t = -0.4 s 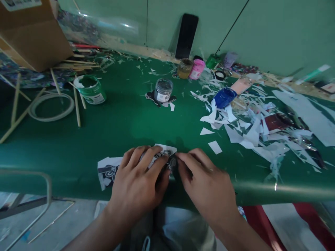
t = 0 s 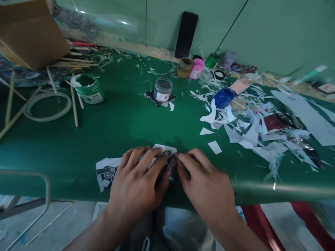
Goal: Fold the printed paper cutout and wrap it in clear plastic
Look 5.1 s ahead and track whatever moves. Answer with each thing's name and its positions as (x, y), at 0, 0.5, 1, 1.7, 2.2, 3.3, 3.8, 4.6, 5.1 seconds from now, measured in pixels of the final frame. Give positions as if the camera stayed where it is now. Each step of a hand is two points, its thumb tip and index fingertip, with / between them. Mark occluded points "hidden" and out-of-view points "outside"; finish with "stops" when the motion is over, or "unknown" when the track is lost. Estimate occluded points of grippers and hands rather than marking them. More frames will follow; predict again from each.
black and white printed paper cutout: (131, 165) (133, 152) (134, 150) (138, 147) (143, 141) (159, 163) (170, 168) stops
thin green craft knife: hidden (206, 167) (203, 166) (203, 165) (203, 164) (204, 158) hidden hidden (206, 164)
left hand: (165, 168)/(168, 157) (160, 168)/(170, 157) (157, 167)/(169, 156) (154, 167)/(169, 157) (152, 164)/(168, 158) (163, 167)/(171, 156) (162, 168)/(172, 156) (161, 167)/(171, 154) (166, 168)/(173, 156)
right hand: (182, 162)/(177, 158) (186, 161)/(179, 159) (183, 161)/(177, 161) (190, 163)/(184, 160) (184, 162)/(179, 163) (200, 156)/(194, 152) (181, 147)/(175, 148) (183, 148)/(180, 151) (186, 156)/(180, 156)

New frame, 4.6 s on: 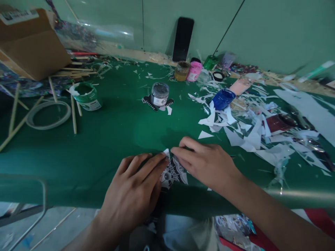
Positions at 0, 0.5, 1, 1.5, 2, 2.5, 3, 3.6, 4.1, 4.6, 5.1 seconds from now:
black and white printed paper cutout: (167, 172) (168, 173) (168, 175) (136, 159) (136, 157) (136, 157) (135, 157) (134, 169) (136, 160) (143, 153) (152, 149)
thin green craft knife: hidden (205, 170) (195, 161) (204, 171) (205, 172) (206, 172) (207, 173) (210, 187) (197, 171) (189, 163) hidden
left hand: (158, 174)/(169, 160) (163, 175)/(170, 162) (153, 175)/(170, 164) (152, 180)/(168, 170) (152, 179)/(168, 169) (152, 179)/(169, 169) (154, 180)/(168, 169) (157, 187)/(170, 172) (156, 185)/(171, 172) (147, 183)/(166, 174) (152, 178)/(167, 174)
right hand: (180, 153)/(178, 156) (184, 162)/(178, 161) (184, 155)/(183, 153) (181, 164)/(178, 165) (183, 164)/(180, 168) (183, 163)/(180, 168) (184, 169)/(181, 173) (190, 174)/(184, 179) (186, 167)/(191, 169) (179, 164)/(183, 159) (183, 172)/(180, 176)

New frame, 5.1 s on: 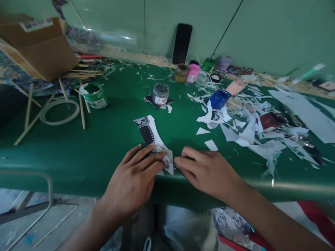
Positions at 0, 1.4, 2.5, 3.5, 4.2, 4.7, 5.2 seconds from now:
black and white printed paper cutout: (154, 142) (145, 149) (168, 144) (159, 143) (154, 144) stops
thin green craft knife: hidden (195, 162) (193, 155) (214, 174) (201, 160) (212, 173) (191, 142)
left hand: (154, 168)/(168, 165) (161, 172)/(170, 164) (154, 168)/(160, 160) (161, 171)/(166, 165) (163, 171)/(170, 164) stops
right hand: (182, 163)/(179, 167) (191, 159)/(188, 158) (174, 159)/(172, 165) (191, 166)/(191, 169) (181, 156)/(177, 159) (191, 166)/(189, 169) (185, 141)/(185, 141)

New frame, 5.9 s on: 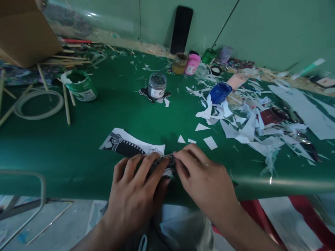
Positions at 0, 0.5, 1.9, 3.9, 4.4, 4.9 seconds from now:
black and white printed paper cutout: (139, 149) (148, 142) (148, 141) (145, 121) (143, 120) (142, 120)
thin green craft knife: (202, 169) (187, 158) (201, 170) hidden (201, 130) (201, 130)
left hand: (163, 175)/(168, 159) (161, 176)/(166, 166) (152, 175)/(163, 168) (136, 143)/(148, 139) unknown
right hand: (180, 159)/(176, 161) (179, 159)/(181, 156) (174, 165)/(170, 168) (179, 33)/(175, 29) (171, 38)/(172, 31) outside/(192, 16)

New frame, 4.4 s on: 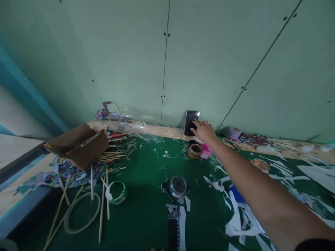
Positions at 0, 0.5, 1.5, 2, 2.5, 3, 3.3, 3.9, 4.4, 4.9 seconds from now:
black and white printed paper cutout: outside outside outside outside outside outside outside outside (214, 233) outside
thin green craft knife: (230, 241) (230, 241) (230, 241) (230, 241) (230, 241) (230, 241) outside outside (265, 242) (268, 244)
right hand: (192, 129)/(192, 122) (220, 143)/(213, 143) (211, 142)/(212, 140) (192, 130)/(195, 131) (202, 131)/(205, 132) outside outside outside outside outside

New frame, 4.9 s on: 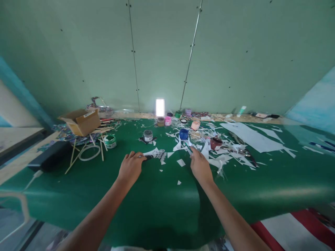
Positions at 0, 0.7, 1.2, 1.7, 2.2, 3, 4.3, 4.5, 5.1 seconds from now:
black and white printed paper cutout: (155, 154) (145, 168) (145, 168) (143, 166) (144, 166) (145, 166) (151, 166) stops
thin green craft knife: (189, 151) (168, 169) (167, 172) (167, 175) (177, 177) (181, 174) (170, 176) (170, 176) (172, 180)
left hand: (137, 162)/(147, 160) (145, 177)/(148, 173) (145, 179)/(147, 174) (144, 178)/(154, 176) (150, 182)/(156, 176) (150, 183)/(156, 175) (141, 186)/(145, 183) (142, 185)/(145, 183) (141, 184)/(147, 181)
right hand: (194, 155)/(189, 148) (164, 167)/(161, 165) (161, 171)/(154, 168) (163, 171)/(163, 172) (164, 172)/(163, 176) (166, 174)/(163, 177) (155, 176)/(154, 179) (155, 178)/(153, 181) (158, 181)/(152, 182)

